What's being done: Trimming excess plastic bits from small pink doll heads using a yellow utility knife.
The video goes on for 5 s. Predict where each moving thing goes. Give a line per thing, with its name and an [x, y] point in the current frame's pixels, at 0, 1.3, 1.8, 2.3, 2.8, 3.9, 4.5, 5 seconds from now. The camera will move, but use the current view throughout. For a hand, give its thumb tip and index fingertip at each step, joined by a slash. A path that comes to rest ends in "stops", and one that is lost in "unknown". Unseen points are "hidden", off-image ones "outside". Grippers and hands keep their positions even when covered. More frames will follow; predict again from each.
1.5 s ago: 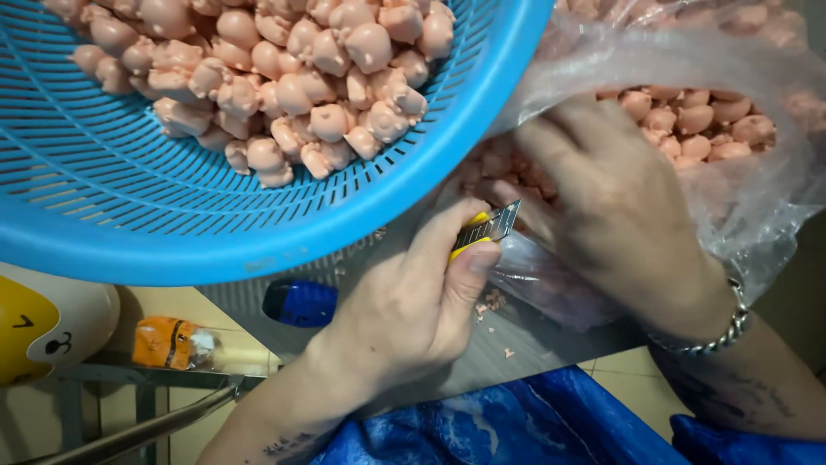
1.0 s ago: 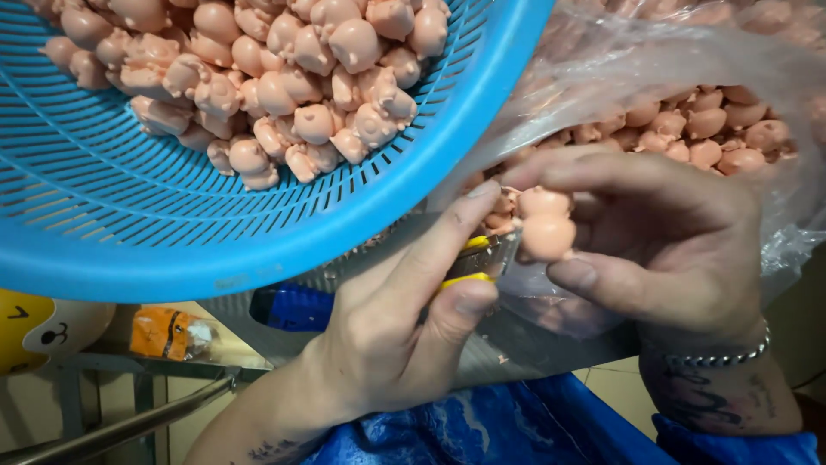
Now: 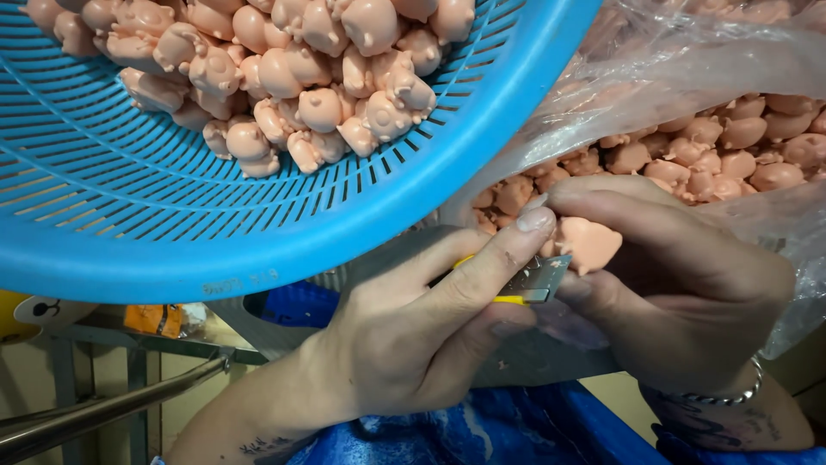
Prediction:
yellow utility knife: [519, 280] [525, 284] [532, 292] [531, 291] [530, 288] [524, 289] [487, 269] [487, 263]
small pink plastic doll: [585, 244] [599, 264] [597, 236] [591, 242] [584, 244] [586, 244] [395, 4] [261, 168]
left hand: [520, 314]/[533, 227] [534, 313]/[544, 239] [533, 326]/[533, 225] [538, 326]/[541, 229] [535, 317]/[539, 225] [523, 320]/[537, 229] [503, 295]/[493, 206] [511, 285]/[494, 200]
right hand: [556, 281]/[573, 202] [550, 289]/[568, 218] [616, 259]/[591, 177] [614, 260]/[571, 185] [605, 258]/[571, 186] [602, 252]/[563, 185] [667, 182]/[646, 154] [535, 224]/[532, 137]

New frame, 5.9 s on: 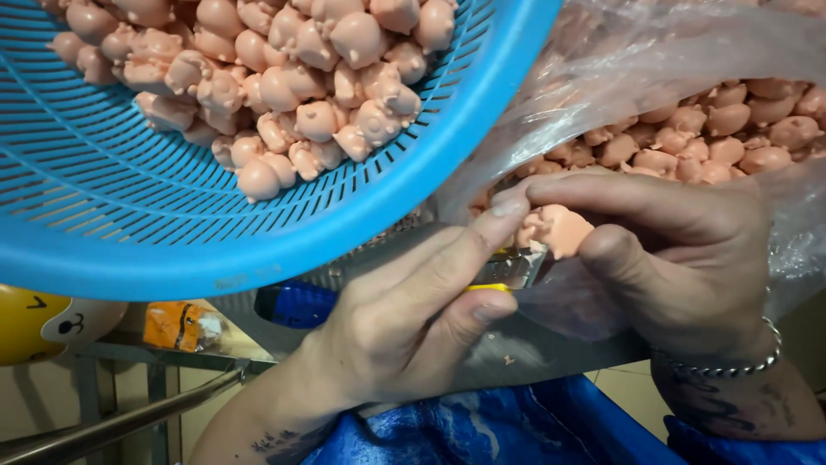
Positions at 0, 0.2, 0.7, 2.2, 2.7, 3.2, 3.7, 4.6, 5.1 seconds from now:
yellow utility knife: [501, 271] [501, 267] [501, 268] [511, 277] [511, 282] [508, 283] [511, 285] [480, 306] [492, 281]
small pink plastic doll: [558, 231] [555, 235] [551, 249] [560, 234] [559, 246] [556, 246] [561, 251] [594, 179] outside
left hand: [508, 304]/[510, 215] [507, 298]/[514, 218] [506, 294]/[516, 231] [516, 312]/[517, 224] [511, 313]/[519, 219] [506, 316]/[516, 228] [509, 318]/[524, 232] [499, 336]/[504, 261] [509, 309]/[503, 245]
right hand: [586, 248]/[555, 190] [569, 259]/[559, 196] [547, 274]/[547, 216] [599, 249]/[556, 187] [594, 258]/[558, 193] [586, 262]/[559, 195] [586, 264]/[557, 199] [632, 218]/[614, 115] [578, 250]/[540, 181]

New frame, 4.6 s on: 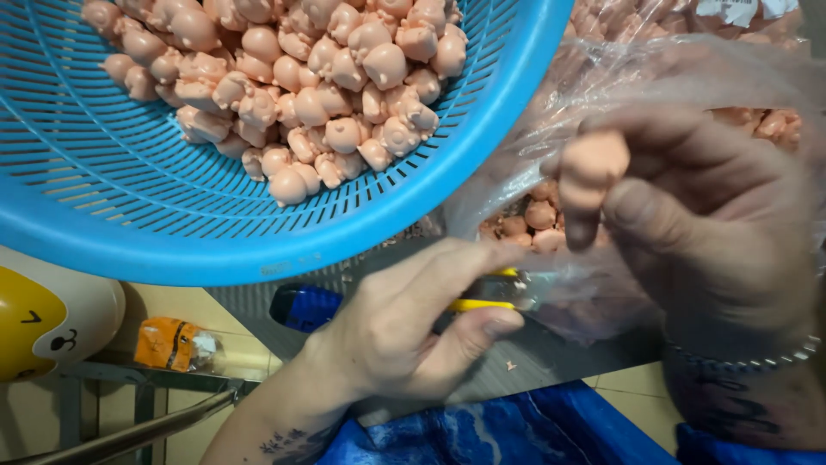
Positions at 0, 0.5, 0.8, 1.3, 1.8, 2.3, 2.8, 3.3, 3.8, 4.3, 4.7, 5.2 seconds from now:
yellow utility knife: [493, 289] [501, 270] [502, 267] [505, 264] [518, 253] [520, 262] [514, 254] [527, 263] [525, 260] [525, 263] [523, 262] [509, 264]
small pink plastic doll: [591, 172] [261, 21] [222, 156] stops
small pink plastic doll: hidden hidden hidden [555, 209] [565, 223] [571, 240] [588, 202] [570, 221] [566, 226] [564, 234] [561, 237] [566, 224]
left hand: [511, 316]/[513, 248] [517, 296]/[511, 237] [514, 292]/[509, 236] [516, 293]/[513, 230] [521, 281]/[528, 203] [526, 289]/[539, 232] [519, 278]/[524, 212] [533, 293]/[530, 210] [534, 286]/[532, 208] [531, 294]/[532, 214] [528, 295]/[530, 214] [518, 291]/[514, 195]
right hand: [624, 208]/[604, 122] [576, 248]/[539, 185] [557, 229]/[549, 192] [554, 235]/[555, 178] [570, 270]/[566, 200] [553, 277]/[574, 213] [578, 242]/[591, 181] [575, 279]/[573, 182] [573, 273]/[564, 188] [572, 279]/[558, 196] [571, 279]/[557, 197] [580, 263]/[551, 178]

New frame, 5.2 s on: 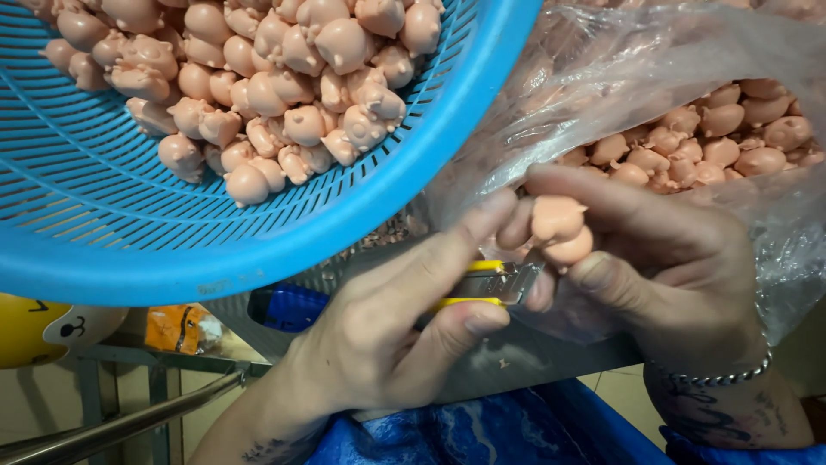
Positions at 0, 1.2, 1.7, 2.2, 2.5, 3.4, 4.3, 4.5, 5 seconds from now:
yellow utility knife: [488, 283] [593, 374] [519, 235] [529, 234] [525, 258] [526, 261] [528, 268] stops
small pink plastic doll: [560, 231] [111, 105] stops
small pink plastic doll: hidden hidden [608, 207] [583, 183] [577, 212] [593, 232] [575, 235] stops
left hand: [497, 314]/[497, 203] [631, 418]/[590, 314] [532, 264]/[536, 192] [541, 269]/[552, 174] [549, 289]/[543, 181] [532, 288]/[538, 207] [532, 298]/[544, 209] stops
right hand: [576, 275]/[546, 177] [539, 202]/[557, 162] [610, 251]/[614, 170] [614, 216]/[626, 196] [574, 255]/[587, 168] [586, 281]/[588, 203] [615, 239]/[571, 188] [616, 237]/[566, 186] [601, 246]/[568, 193]

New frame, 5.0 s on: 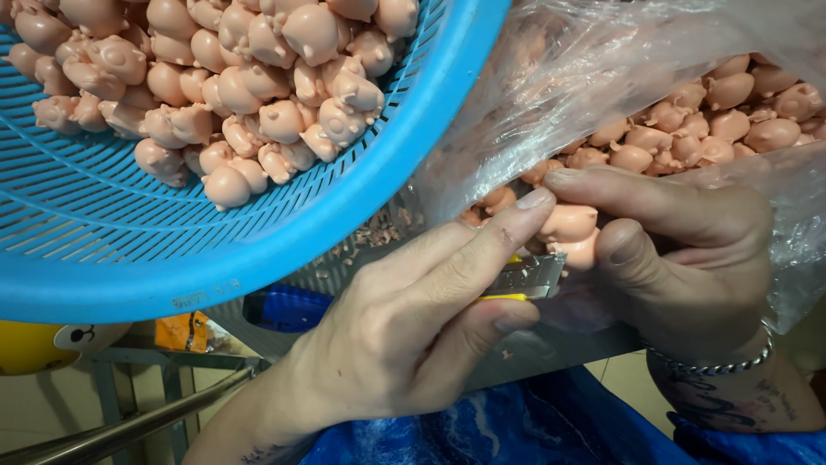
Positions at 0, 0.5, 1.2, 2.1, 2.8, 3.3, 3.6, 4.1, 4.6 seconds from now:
yellow utility knife: [519, 278] [497, 274] [470, 222] [458, 204] [490, 237] [503, 251] [505, 253] [508, 260] [501, 261]
small pink plastic doll: hidden hidden hidden hidden [575, 180] [556, 195] [555, 211] [554, 218] [550, 207]
left hand: [525, 312]/[534, 209] [510, 313]/[517, 185] [489, 251]/[483, 178] [478, 219]/[483, 145] [508, 272]/[506, 175] [508, 289]/[512, 191] [510, 290]/[513, 201] [508, 294]/[520, 212] [504, 297]/[513, 209]
right hand: [602, 242]/[566, 185] [617, 236]/[564, 168] [562, 196]/[555, 138] [510, 226]/[502, 183] [565, 199]/[559, 146] [576, 247]/[569, 160] [546, 265]/[569, 179] [547, 265]/[553, 189] [576, 247]/[575, 154]

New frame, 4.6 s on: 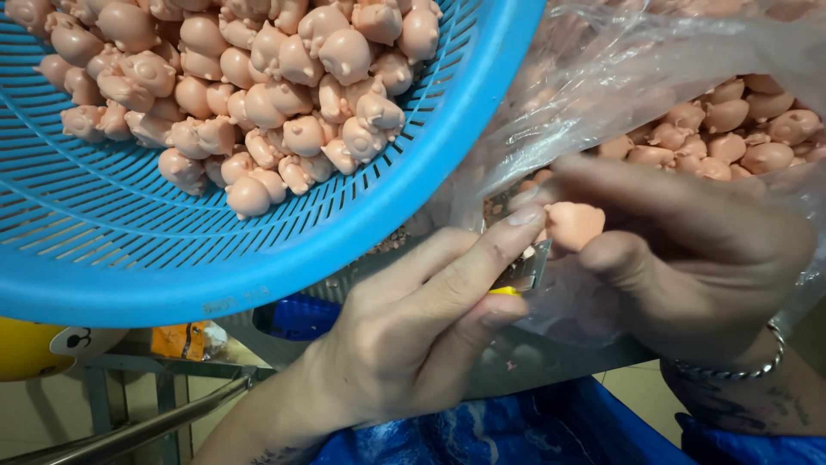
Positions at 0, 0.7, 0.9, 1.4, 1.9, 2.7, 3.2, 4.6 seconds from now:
yellow utility knife: [515, 274] [512, 279] [513, 280] [511, 281] [508, 277] [476, 263] [513, 307] [518, 267]
small pink plastic doll: [572, 226] [554, 232] [554, 235] [552, 236] [550, 236] [301, 151] [161, 102] [161, 102]
left hand: [517, 308]/[527, 224] [516, 318]/[523, 214] [517, 321]/[518, 219] [512, 323]/[525, 219] [506, 313]/[526, 216] [492, 300]/[496, 203] [525, 341]/[534, 252] [516, 301]/[524, 212]
right hand: [583, 260]/[582, 170] [583, 271]/[551, 178] [583, 271]/[555, 181] [583, 278]/[551, 183] [563, 276]/[546, 185] [632, 223]/[625, 128] [499, 253]/[492, 220] [576, 271]/[577, 203]

